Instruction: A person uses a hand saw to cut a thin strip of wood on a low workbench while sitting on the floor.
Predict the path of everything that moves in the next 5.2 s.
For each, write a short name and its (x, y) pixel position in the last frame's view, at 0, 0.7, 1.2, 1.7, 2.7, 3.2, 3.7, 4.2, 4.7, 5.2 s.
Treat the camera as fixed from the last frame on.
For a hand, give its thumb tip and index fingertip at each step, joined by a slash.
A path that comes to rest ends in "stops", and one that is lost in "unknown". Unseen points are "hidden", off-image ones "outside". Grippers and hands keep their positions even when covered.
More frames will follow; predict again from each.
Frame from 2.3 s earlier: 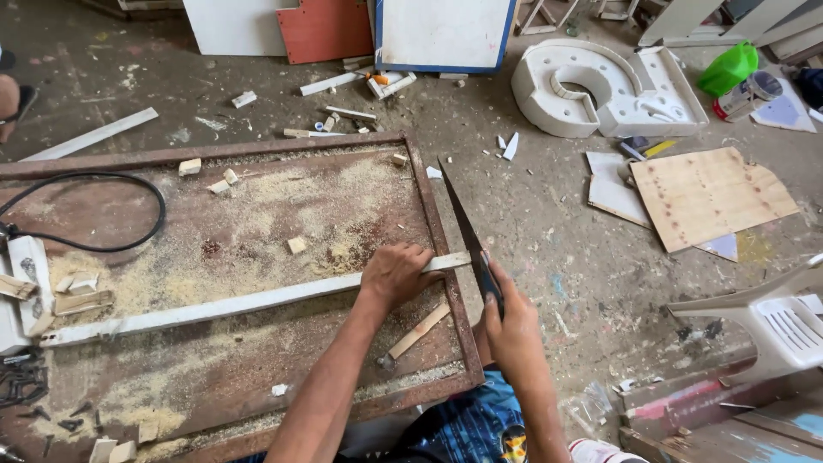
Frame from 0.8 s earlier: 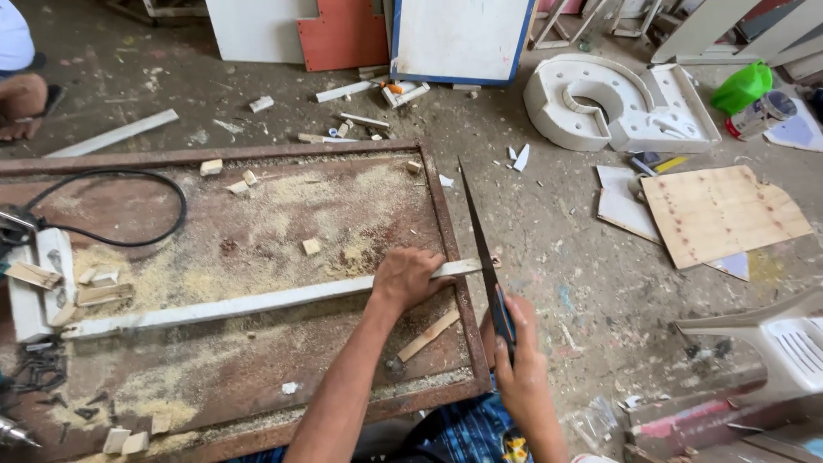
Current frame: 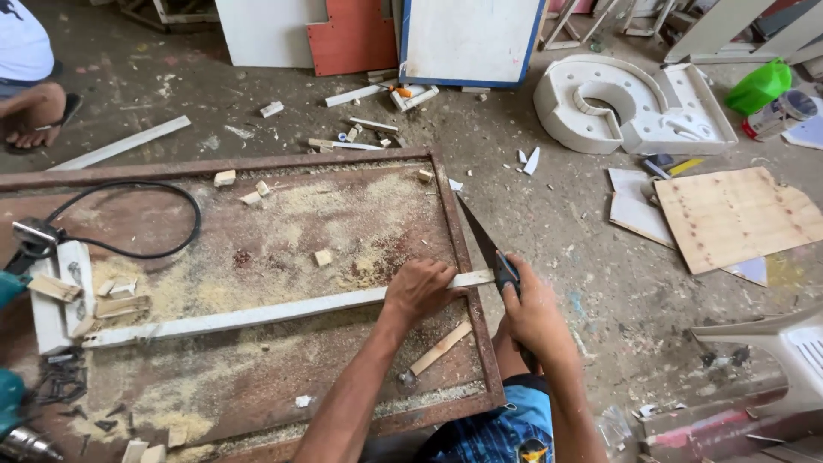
hand saw with blue and black handle: (495, 261) (518, 345) (521, 342) (523, 339) (530, 354) (500, 284) (537, 365) (493, 259) (522, 361) (491, 259)
right hand: (506, 290)/(502, 259) (538, 443)/(571, 405) unknown

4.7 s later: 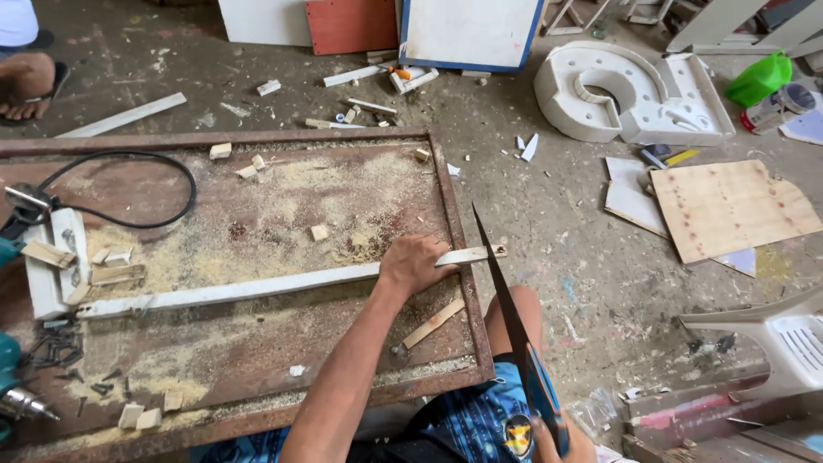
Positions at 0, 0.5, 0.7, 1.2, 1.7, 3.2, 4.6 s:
hand saw with blue and black handle: (518, 337) (490, 236) (493, 237) (523, 329) (495, 246) (517, 322) (510, 295)
right hand: (540, 423)/(538, 410) (500, 285)/(499, 309) (500, 292)/(501, 315) (544, 407)/(544, 427) (500, 307)/(495, 327) (533, 403)/(534, 416) (516, 358)/(518, 378)

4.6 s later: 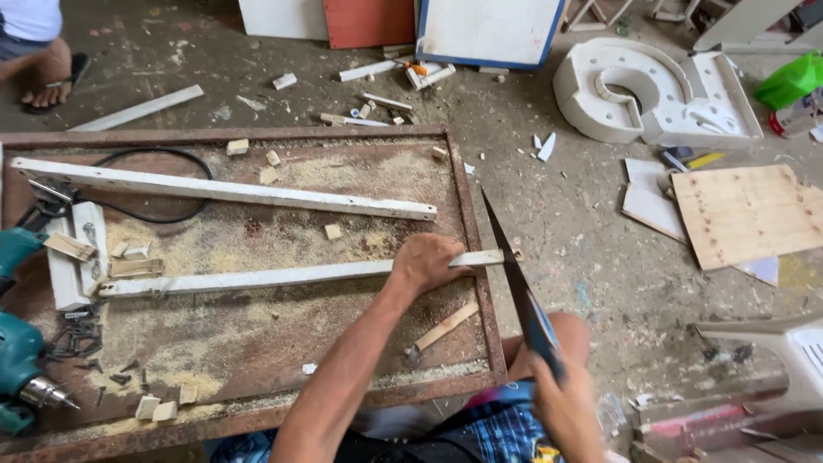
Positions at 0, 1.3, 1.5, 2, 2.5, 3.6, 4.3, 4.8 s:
hand saw with blue and black handle: (523, 296) (503, 244) (504, 241) (531, 331) (509, 255) (512, 256) (538, 268) (550, 293)
long white wood strip: (309, 274) (302, 275) (305, 276) (307, 275) (301, 280) (301, 279) (301, 268) (399, 197)
left hand: (469, 267)/(445, 261) (471, 265)/(439, 262) (465, 265)/(443, 257) (469, 264)/(438, 261) (465, 262)/(438, 260) (469, 262)/(444, 260) (467, 262)/(435, 254) (570, 131)/(511, 133)
right hand: (529, 360)/(531, 380) (514, 304)/(515, 323) (510, 285)/(512, 302) (548, 411)/(549, 426) (517, 300)/(518, 318) (529, 297)/(526, 300) (546, 326)/(542, 329) (551, 354)/(548, 349)

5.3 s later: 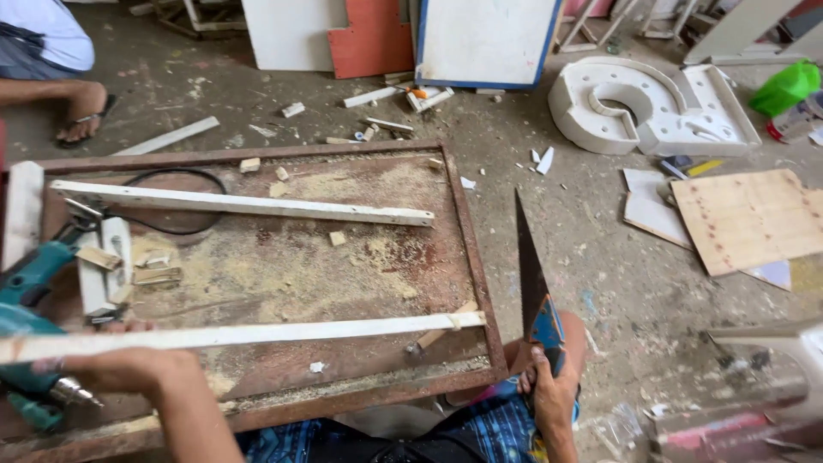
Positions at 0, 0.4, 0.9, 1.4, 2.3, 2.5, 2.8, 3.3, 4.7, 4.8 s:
hand saw with blue and black handle: (536, 289) (528, 287) (536, 283) (540, 283) (512, 268) (514, 269) (529, 321) (547, 325) hidden hidden
long white wood strip: (219, 336) (245, 355) (270, 384) (330, 316) (315, 308) stops
left hand: (47, 365)/(89, 330) (119, 365)/(147, 394) (402, 371)/(390, 341) (445, 305)/(444, 286) (477, 259)/(458, 279) (471, 261)/(456, 277) (463, 263)/(456, 279) stops
right hand: (537, 350)/(535, 353) (528, 347)/(527, 351) (532, 350)/(532, 351) (536, 355)/(534, 355) (520, 342)/(526, 336) (521, 343)/(522, 339) (542, 399)/(551, 391) (560, 420)/(568, 416) unknown

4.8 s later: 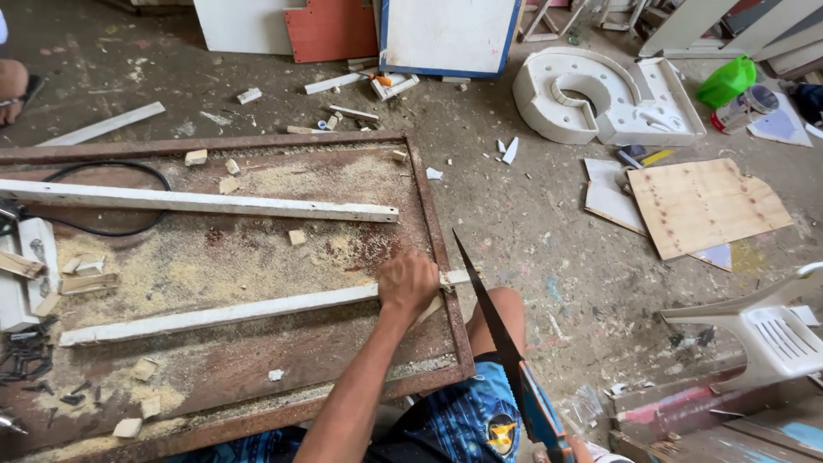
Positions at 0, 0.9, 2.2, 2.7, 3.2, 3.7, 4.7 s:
hand saw with blue and black handle: hidden (476, 267) (486, 298) (484, 254) (479, 278) (505, 347) (478, 287)
left hand: (424, 265)/(419, 274) (427, 254)/(416, 272) (410, 267)/(403, 279) (404, 268)/(399, 274) (399, 267)/(394, 279) stops

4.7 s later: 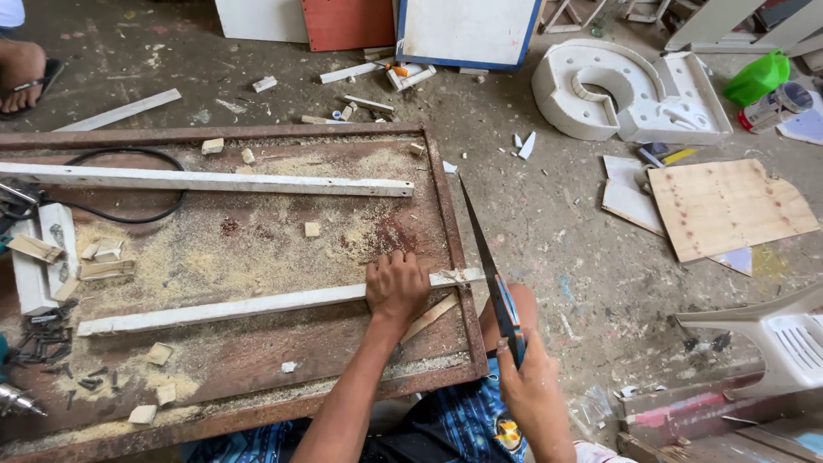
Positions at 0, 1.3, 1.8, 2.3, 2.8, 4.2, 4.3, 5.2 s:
hand saw with blue and black handle: (496, 286) (491, 265) (495, 272) (516, 340) (541, 340) (553, 355) (538, 325) (511, 307)
left hand: (415, 261)/(409, 276) (413, 262)/(409, 277) (416, 261)/(409, 276) (413, 261)/(408, 275) (415, 261)/(409, 278) (418, 262)/(410, 279) (421, 261)/(412, 281) (456, 279)/(419, 269)
right hand: (505, 347)/(505, 353) (507, 315)/(515, 303) (507, 341)/(514, 333) (535, 426)/(552, 405) (590, 419)/(594, 367) (606, 435)/(619, 377) (573, 393)/(581, 336) (534, 394)/(544, 338)

